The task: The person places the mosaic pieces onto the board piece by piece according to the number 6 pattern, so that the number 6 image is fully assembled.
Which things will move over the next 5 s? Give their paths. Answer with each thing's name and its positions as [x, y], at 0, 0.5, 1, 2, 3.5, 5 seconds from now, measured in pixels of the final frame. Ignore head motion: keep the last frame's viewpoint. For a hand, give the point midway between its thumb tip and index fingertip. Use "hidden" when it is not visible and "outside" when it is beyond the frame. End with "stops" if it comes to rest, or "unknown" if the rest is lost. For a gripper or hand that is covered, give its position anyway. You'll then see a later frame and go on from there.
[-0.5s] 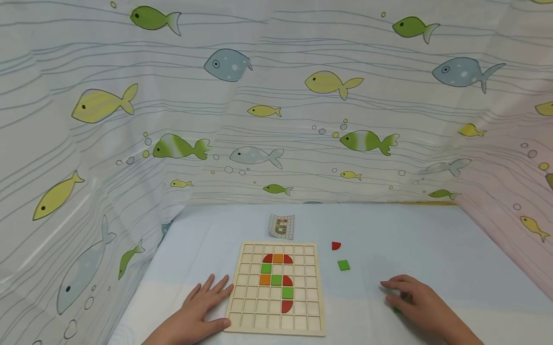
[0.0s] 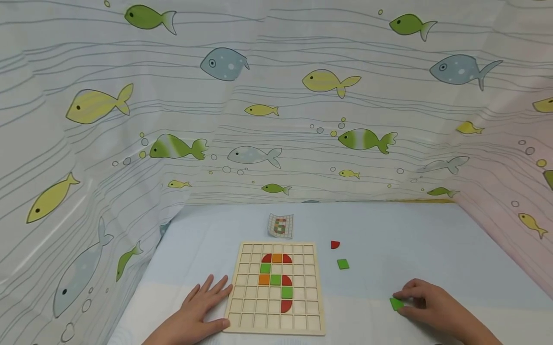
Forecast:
green square tile: [397, 304] [384, 297] [353, 293] [293, 299] [274, 305] [274, 306]
right hand: [392, 306] [377, 302] [349, 299] [288, 304] [270, 308] [327, 251]

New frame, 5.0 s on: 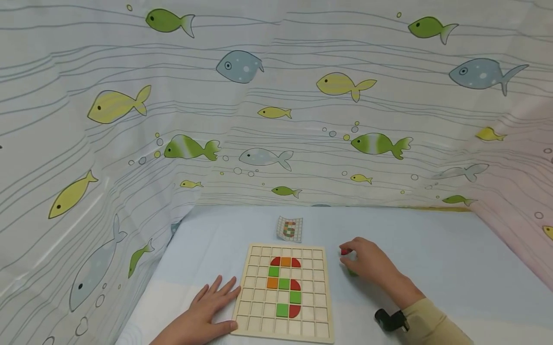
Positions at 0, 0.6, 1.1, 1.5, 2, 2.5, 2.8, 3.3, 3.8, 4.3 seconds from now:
red quarter-circle tile: [344, 251] [344, 250] [340, 252] [340, 252] [332, 255] [312, 268] [297, 280] [279, 297] [271, 305] [271, 308]
right hand: [337, 257] [342, 253] [338, 256] [338, 257] [330, 260] [309, 274] [295, 286] [276, 304] [267, 312] [268, 316]

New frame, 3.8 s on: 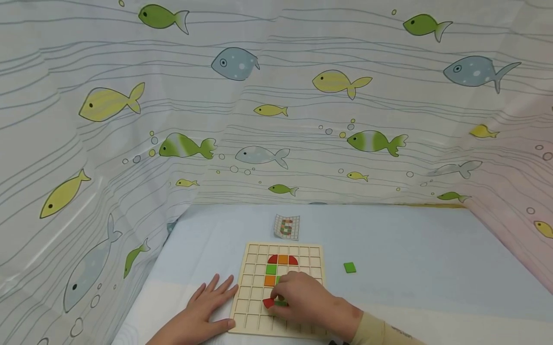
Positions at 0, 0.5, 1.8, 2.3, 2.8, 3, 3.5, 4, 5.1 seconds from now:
green square tile: [350, 267] [350, 267] [350, 267] [350, 267] [350, 267] [350, 267] [351, 268] [349, 267] [315, 275]
right hand: [265, 310] [265, 314] [275, 301] [305, 282] [333, 270] [342, 266] [345, 271] [344, 270] [311, 278]

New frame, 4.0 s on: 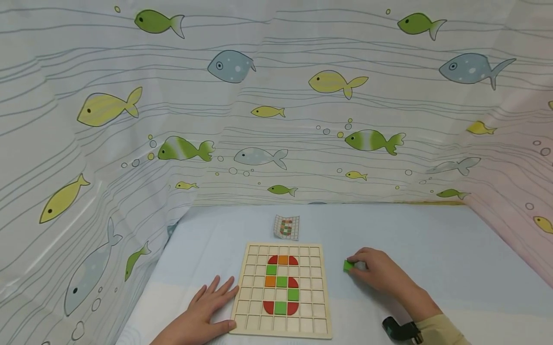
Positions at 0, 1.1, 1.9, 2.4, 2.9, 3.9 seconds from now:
green square tile: [348, 266] [314, 274] [291, 287] [279, 293] [275, 295] hidden
right hand: [344, 269] [311, 278] [285, 291] [272, 299] [268, 302] unknown

